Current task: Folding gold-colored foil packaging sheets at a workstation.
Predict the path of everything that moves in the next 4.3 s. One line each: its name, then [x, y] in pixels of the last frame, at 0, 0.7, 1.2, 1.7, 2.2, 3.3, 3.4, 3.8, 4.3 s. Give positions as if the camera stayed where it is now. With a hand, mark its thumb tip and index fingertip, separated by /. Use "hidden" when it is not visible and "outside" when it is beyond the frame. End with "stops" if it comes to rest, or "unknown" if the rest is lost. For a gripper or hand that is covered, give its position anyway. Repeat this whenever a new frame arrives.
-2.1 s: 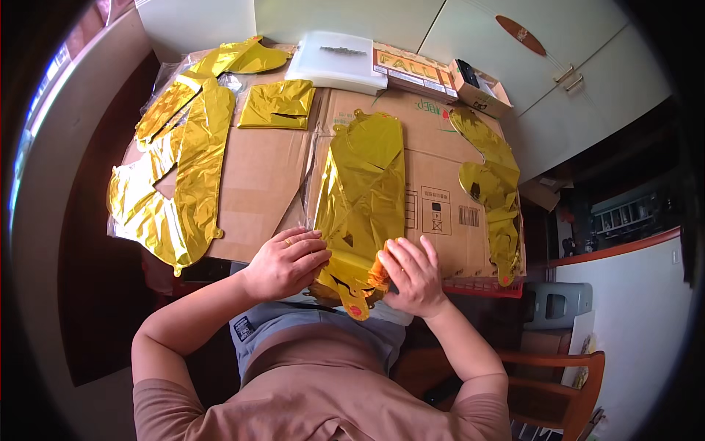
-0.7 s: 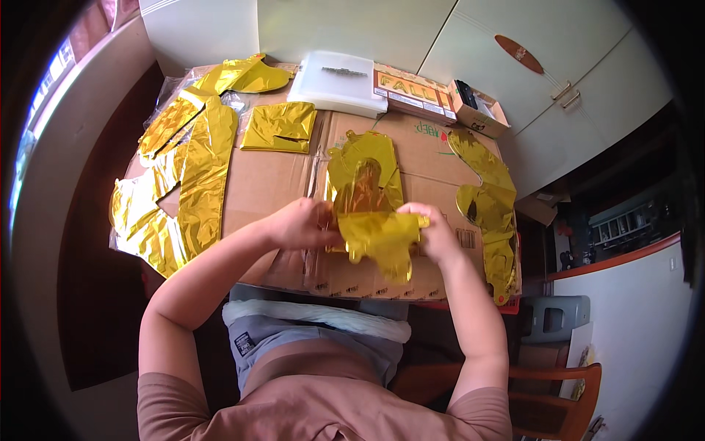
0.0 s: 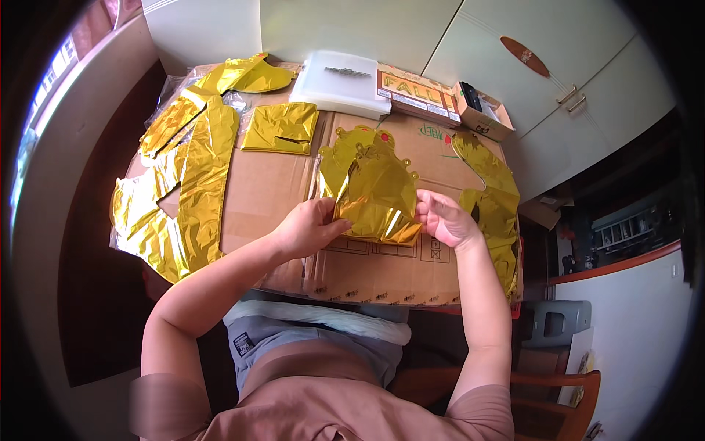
left hand: [348, 223]/[334, 224] [333, 219]/[322, 202] [327, 219]/[309, 177] [331, 224]/[332, 177] [332, 222]/[323, 176] [323, 231]/[329, 194] [324, 232]/[333, 199] [366, 249]/[378, 218] [372, 266]/[378, 222]
right hand: [433, 199]/[409, 199] [394, 222]/[392, 218] [393, 224]/[396, 228] [396, 225]/[402, 233] [400, 229]/[406, 235] [403, 244]/[411, 226] [404, 242]/[411, 227] [402, 234]/[410, 230] [406, 231]/[422, 212]

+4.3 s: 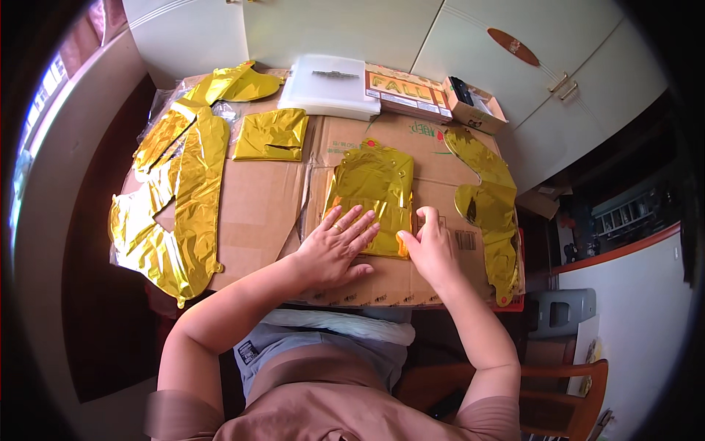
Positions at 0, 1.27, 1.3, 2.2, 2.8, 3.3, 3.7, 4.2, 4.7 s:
left hand: [371, 268]/[375, 224] [359, 242]/[365, 201] [359, 242]/[364, 201] [375, 264]/[398, 229] [378, 278]/[401, 247] [380, 279]/[403, 247] [380, 278]/[400, 238] [380, 276]/[405, 240] [387, 244]/[407, 215]
right hand: [404, 231]/[419, 211] [409, 227]/[423, 197] [408, 228]/[423, 198] [405, 243]/[416, 208] [414, 214]/[402, 198] [406, 197]/[407, 179] [402, 265]/[403, 248] [398, 267]/[403, 249] [400, 271]/[401, 252]

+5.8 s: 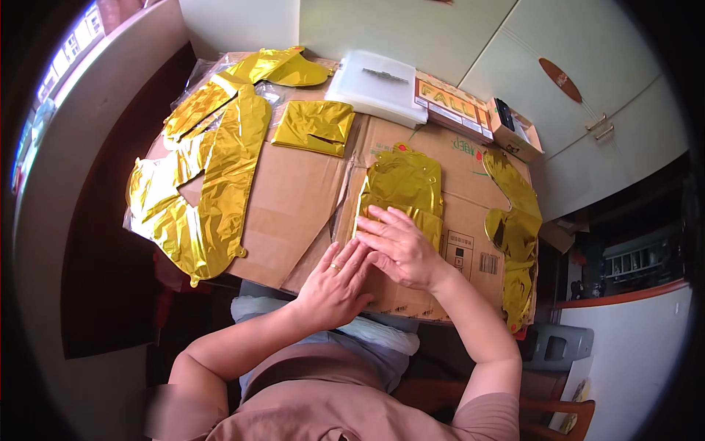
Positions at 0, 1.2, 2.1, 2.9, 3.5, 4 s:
gold foil balloon sheet with red valve dot: [400, 204] [400, 208] [404, 207] [405, 203] [417, 196] [402, 233]
left hand: [370, 298]/[367, 254] [374, 305]/[369, 256] [344, 249]/[356, 238] [349, 235]/[348, 233] [384, 220]/[389, 207] [357, 239]/[365, 237]
right hand: [370, 257]/[361, 234] [363, 205]/[365, 168] [426, 262]/[429, 248] [422, 256]/[425, 249] [449, 237]/[451, 229] [431, 275]/[441, 251]

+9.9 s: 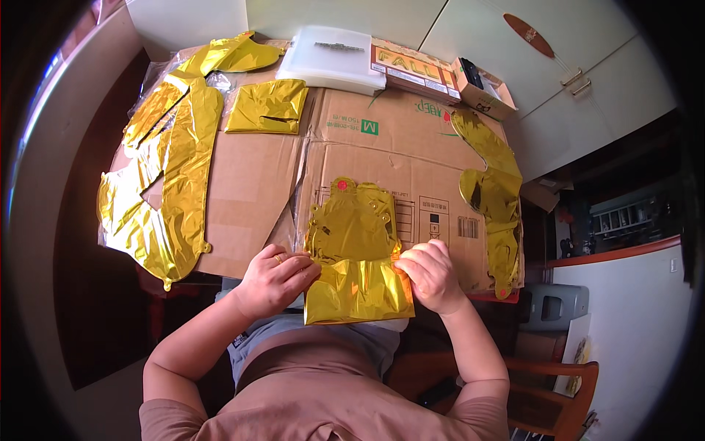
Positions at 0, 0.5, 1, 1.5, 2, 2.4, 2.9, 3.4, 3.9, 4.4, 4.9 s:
gold foil balloon sheet with red valve dot: [356, 255] [355, 253] [355, 245] [355, 246] [359, 223] [360, 221] [355, 218] [356, 220] [354, 223] stops
left hand: [312, 277]/[317, 268] [310, 275]/[315, 269] [307, 271]/[312, 265] [307, 273]/[314, 267] [314, 254]/[310, 237] [315, 240]/[299, 203] [315, 245]/[295, 185] [310, 245]/[297, 190] [310, 249]/[296, 196] [306, 253]/[287, 201] [302, 259]/[284, 203]
right hand: [404, 269]/[401, 263] [406, 264]/[403, 257] [402, 267]/[401, 263] [400, 266]/[401, 263] [395, 257]/[399, 251] [397, 246]/[405, 256] [397, 232]/[407, 248] [398, 239]/[407, 251] stops

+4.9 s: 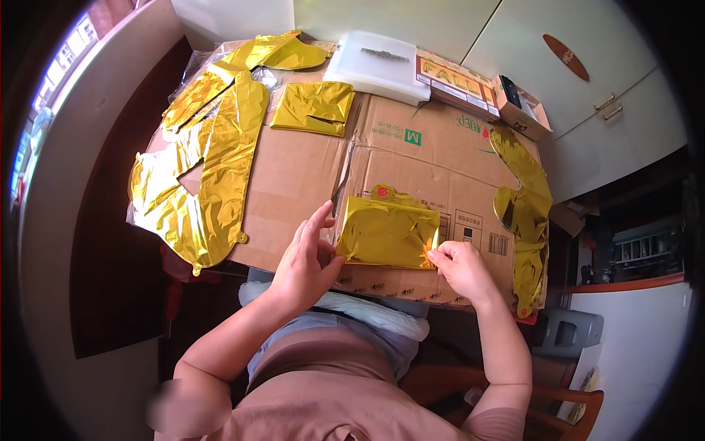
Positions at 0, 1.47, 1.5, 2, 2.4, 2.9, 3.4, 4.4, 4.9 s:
gold foil balloon sheet with red valve dot: [389, 230] [394, 236] [394, 237] [390, 237] [378, 236] [377, 238] [391, 243] [369, 261] [375, 264]
left hand: [337, 259]/[326, 202] [383, 259]/[382, 210] [383, 260]/[380, 211] [374, 265]/[359, 202] [326, 285]/[321, 228] [333, 298]/[335, 273] [359, 307]/[368, 293] [302, 282]/[348, 291] [349, 308]/[359, 299]
right hand: [429, 252]/[437, 264] [403, 253]/[421, 212] [403, 253]/[422, 213] [405, 257]/[430, 213] [370, 262]/[388, 212] [387, 252]/[404, 207] [427, 234]/[439, 216] [406, 318]/[402, 311] [409, 285]/[413, 275]

